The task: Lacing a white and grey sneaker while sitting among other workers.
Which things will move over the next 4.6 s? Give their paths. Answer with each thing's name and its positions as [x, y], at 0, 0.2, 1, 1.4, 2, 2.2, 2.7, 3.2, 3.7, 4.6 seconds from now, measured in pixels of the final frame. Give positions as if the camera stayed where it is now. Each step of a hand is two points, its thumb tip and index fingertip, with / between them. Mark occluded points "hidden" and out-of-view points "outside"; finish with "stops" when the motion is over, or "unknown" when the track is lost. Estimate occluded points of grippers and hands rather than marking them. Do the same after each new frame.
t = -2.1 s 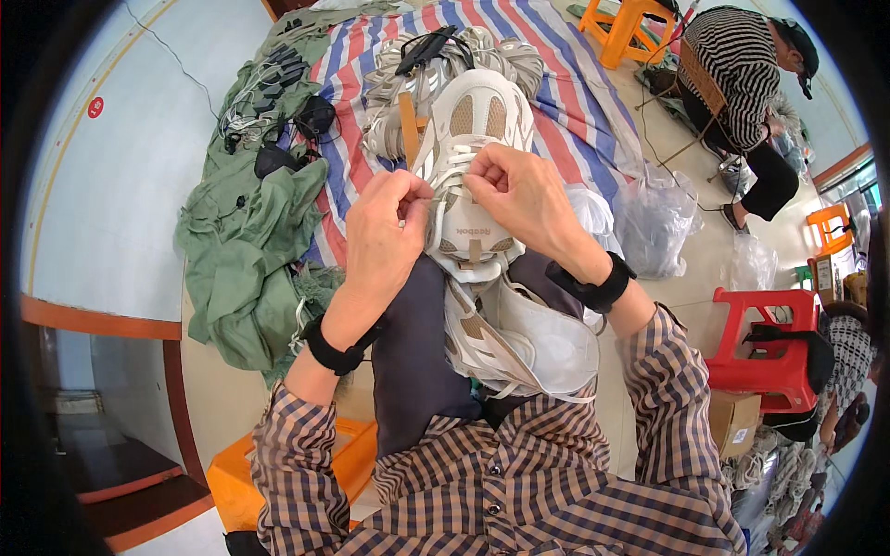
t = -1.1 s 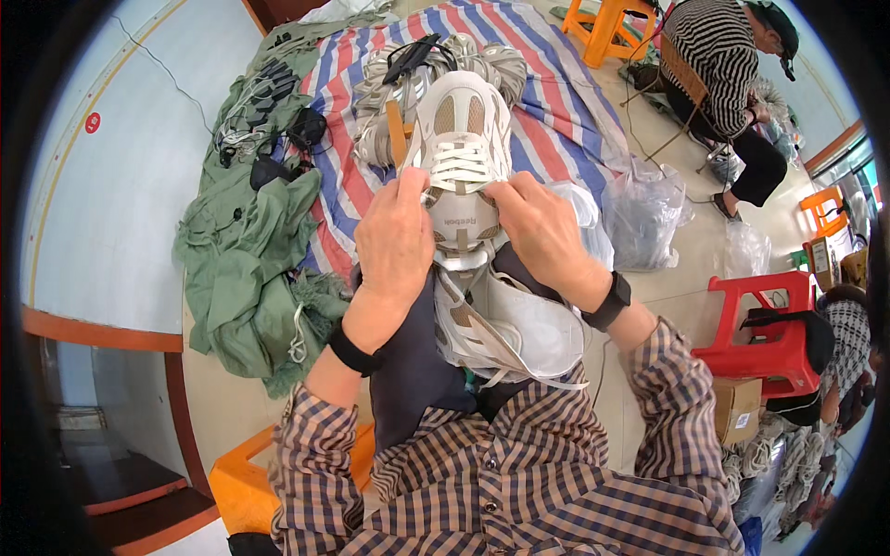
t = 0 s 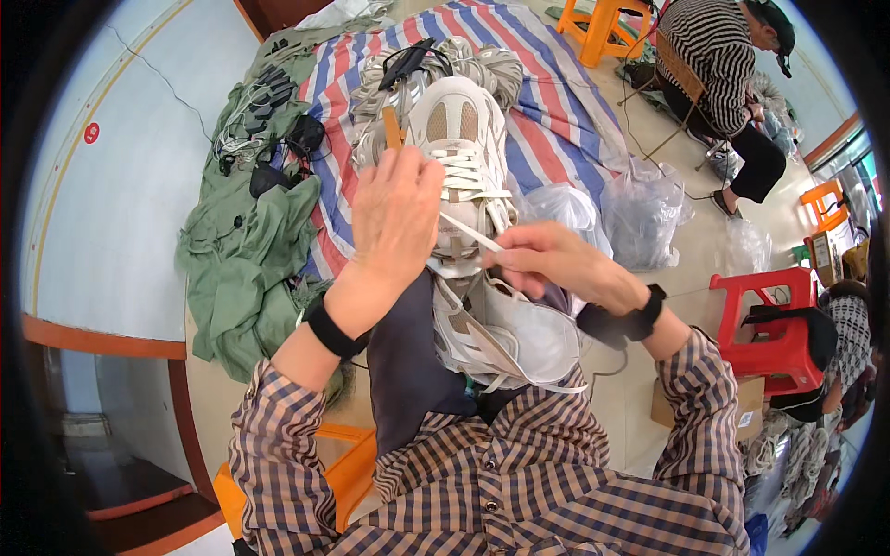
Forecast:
white shoelace: [459, 188] [477, 198] [462, 191] [466, 190] [462, 195] [459, 198] [453, 198] [471, 182] [484, 184] [465, 200]
left hand: [428, 194]/[429, 176] [437, 195]/[445, 178] [479, 271]/[486, 265] [477, 289]/[482, 305] [442, 291]/[446, 306] [252, 268]/[258, 270] [300, 264]/[303, 252] [449, 206]/[451, 198] [450, 190]/[451, 182] [356, 350]/[363, 337]
right hand: [497, 261]/[489, 272] [604, 267]/[594, 277] [526, 201]/[519, 185] [534, 183]/[531, 172] [531, 204]/[535, 207] [520, 202]/[524, 200] [531, 247]/[531, 256] [510, 320]/[507, 308] [492, 329]/[494, 320] [618, 287]/[604, 288]

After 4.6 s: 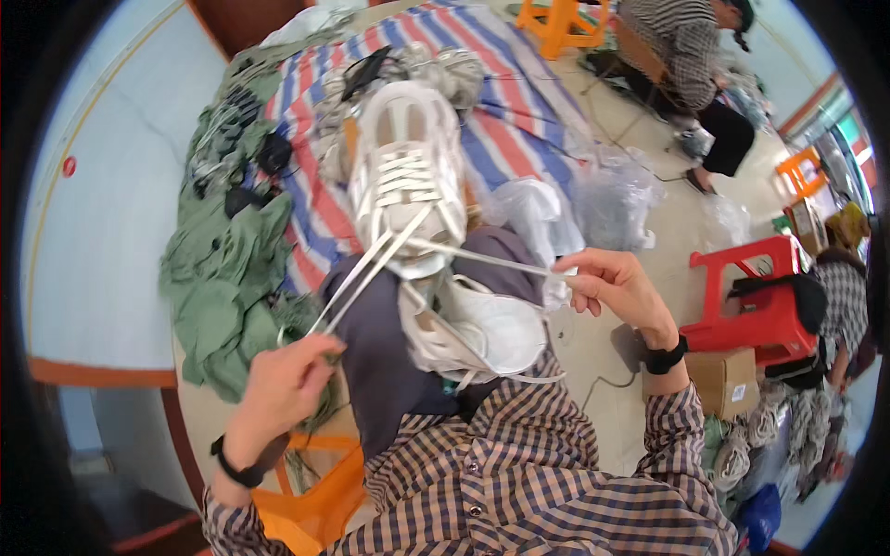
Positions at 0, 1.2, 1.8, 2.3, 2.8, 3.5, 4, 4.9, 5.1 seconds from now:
white and grey sneaker upper: [407, 177] [407, 177] [404, 176] [412, 168] [383, 172] [387, 184] [388, 179] [398, 180] [398, 180]
white shoelace: [406, 208] [397, 206] [407, 195] [385, 181] [360, 181] [395, 198] [390, 187] [390, 195] [395, 202]
left hand: [322, 368]/[327, 354] [319, 286]/[330, 271] [428, 261]/[424, 218] [408, 242]/[391, 200] [354, 258]/[349, 256] [353, 240]/[353, 238] [353, 226]/[351, 218] [304, 228]/[307, 215] [346, 222]/[346, 207]
right hand: [573, 275]/[559, 277] [499, 224]/[493, 230] [455, 220]/[459, 216] [419, 217]/[428, 215] [393, 244]/[380, 224] [423, 275]/[410, 267] [401, 233]/[391, 220] [384, 319]/[389, 310] [413, 409]/[413, 397]

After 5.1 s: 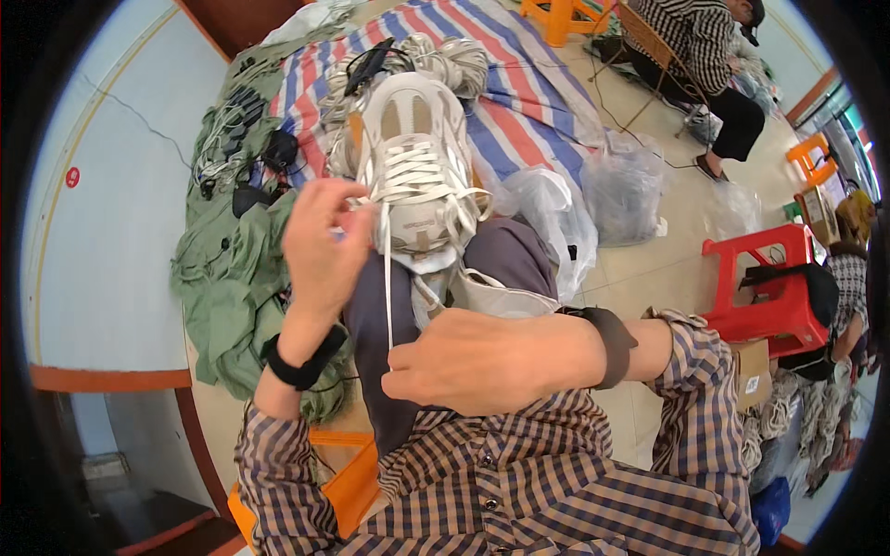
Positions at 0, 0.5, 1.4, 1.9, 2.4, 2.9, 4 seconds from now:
left hand: [362, 210]/[362, 196] [398, 197]/[402, 185] [446, 265]/[450, 255] [439, 238]/[463, 241] [377, 302]/[383, 320] [312, 280]/[309, 270] [383, 252]/[369, 239]
right hand: [431, 398]/[431, 386] [530, 327]/[527, 321] [462, 192]/[464, 186] [465, 207]/[474, 199] [490, 217]/[503, 211] [460, 217]/[471, 202] [486, 229]/[493, 212]

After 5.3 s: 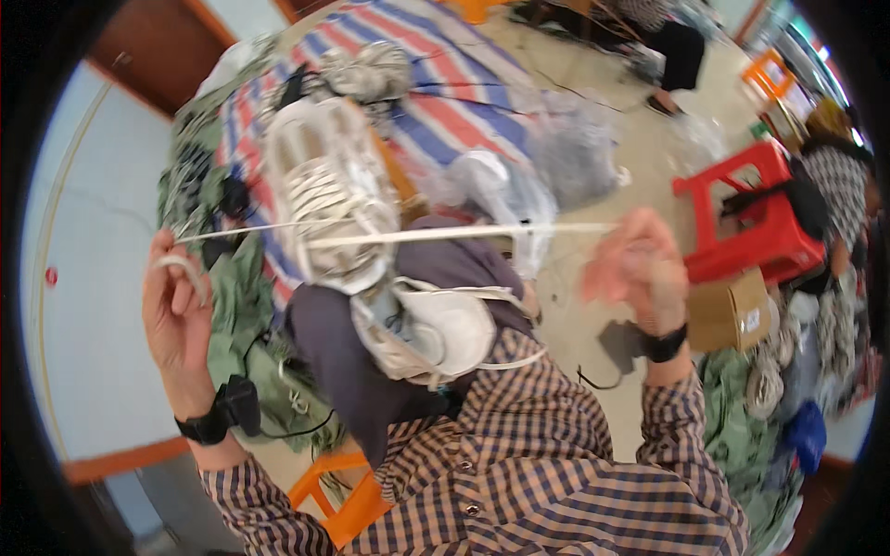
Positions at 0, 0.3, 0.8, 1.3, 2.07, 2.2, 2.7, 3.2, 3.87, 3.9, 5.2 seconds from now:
white shoelace: [327, 222] [319, 234] [332, 220] [332, 211] [326, 214] [328, 212] [326, 212] [322, 210] [325, 231] [320, 233] [359, 269]
left hand: [157, 259]/[168, 231] [145, 308]/[147, 289] [259, 282]/[269, 267] [372, 265]/[371, 225] [297, 258]/[291, 258] [302, 250]/[300, 248] [314, 264]/[308, 258] [316, 266]/[319, 249] [366, 353]/[349, 341] [346, 323]/[325, 312] [286, 253]/[273, 229]
right hand: [630, 258]/[614, 238] [614, 178]/[595, 170] [424, 176]/[418, 176] [401, 215]/[405, 212] [381, 223]/[391, 216] [378, 229]/[391, 211] [394, 232]/[374, 217] [378, 290]/[364, 285] [441, 389]/[412, 381] [426, 368]/[395, 358] [324, 231]/[345, 186]

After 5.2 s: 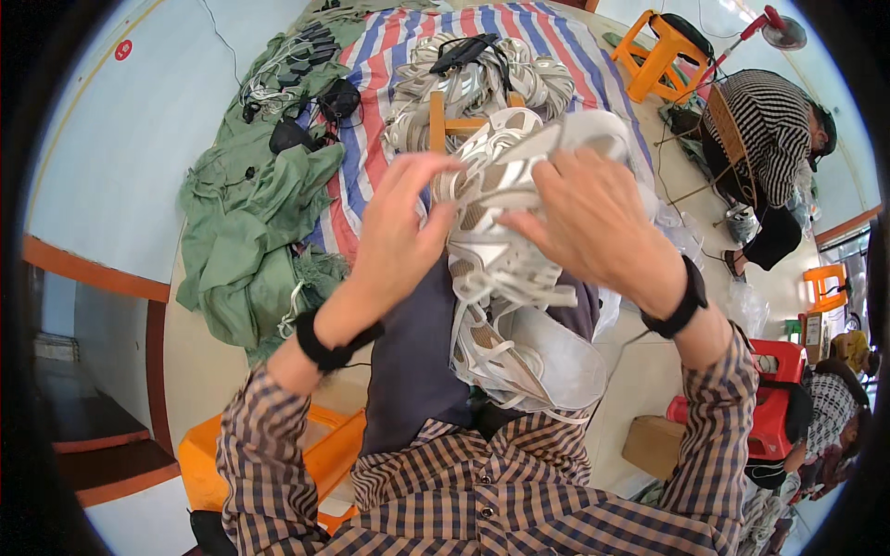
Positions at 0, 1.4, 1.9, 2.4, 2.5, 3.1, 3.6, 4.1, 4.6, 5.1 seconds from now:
white and grey sneaker upper: [521, 195] [517, 185] [514, 186] [523, 137] [516, 147] [500, 113] [503, 126] stops
white and grey sneaker upper: [528, 359] [528, 359] [533, 317] [512, 270] [532, 308] [526, 134] [524, 180] [525, 183] [531, 172] [541, 160]
white and grey sneaker upper: hidden hidden hidden hidden hidden [566, 220] [549, 229] [544, 236] [558, 229] [572, 218]
white shoelace: hidden [577, 350] [551, 374] [544, 356] [562, 376] [591, 153] [602, 246] [621, 266] stops
left hand: [449, 205]/[453, 172] [513, 189]/[515, 147] [518, 160]/[514, 126] [527, 156]/[527, 118] [519, 156]/[522, 118] [491, 201]/[493, 145] [485, 210]/[480, 151] [499, 214]/[478, 148] [502, 205]/[478, 145] [490, 194]/[484, 141]
right hand: [511, 216]/[550, 190] [594, 155]/[592, 133] [582, 343]/[619, 290] [568, 292]/[592, 223] [574, 355]/[620, 273] [613, 149]/[591, 145] [618, 245]/[613, 247] [523, 292]/[525, 275] [597, 258]/[576, 232] [534, 272]/[549, 256]

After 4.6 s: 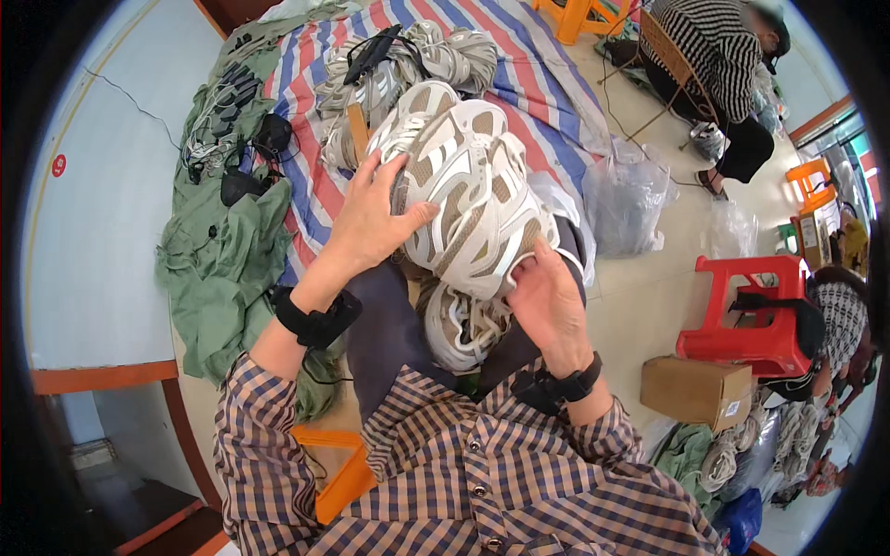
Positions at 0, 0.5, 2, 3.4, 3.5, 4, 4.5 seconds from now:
white and grey sneaker upper: [407, 132] [413, 130] [390, 135] hidden hidden hidden hidden
white and grey sneaker upper: [445, 174] [458, 165] [426, 162] [451, 187] [459, 189] [439, 193] [445, 198]
white and grey sneaker upper: [494, 220] [506, 202] [476, 216] [492, 353] stops
white shoelace: [567, 257] [567, 257] [567, 257] [462, 158] [474, 168] [449, 180] [455, 184]
left hand: [431, 212]/[395, 155] [416, 205]/[398, 151] [398, 210]/[391, 178] [434, 166]/[400, 139] [445, 189]/[407, 147] [404, 238]/[399, 188] [430, 189]/[430, 183]
right hand: [539, 242]/[516, 216] [479, 272]/[493, 248] [469, 344]/[456, 303] [513, 260]/[511, 222] [512, 240]/[508, 195] [503, 221]/[495, 190] [485, 151]/[492, 155]

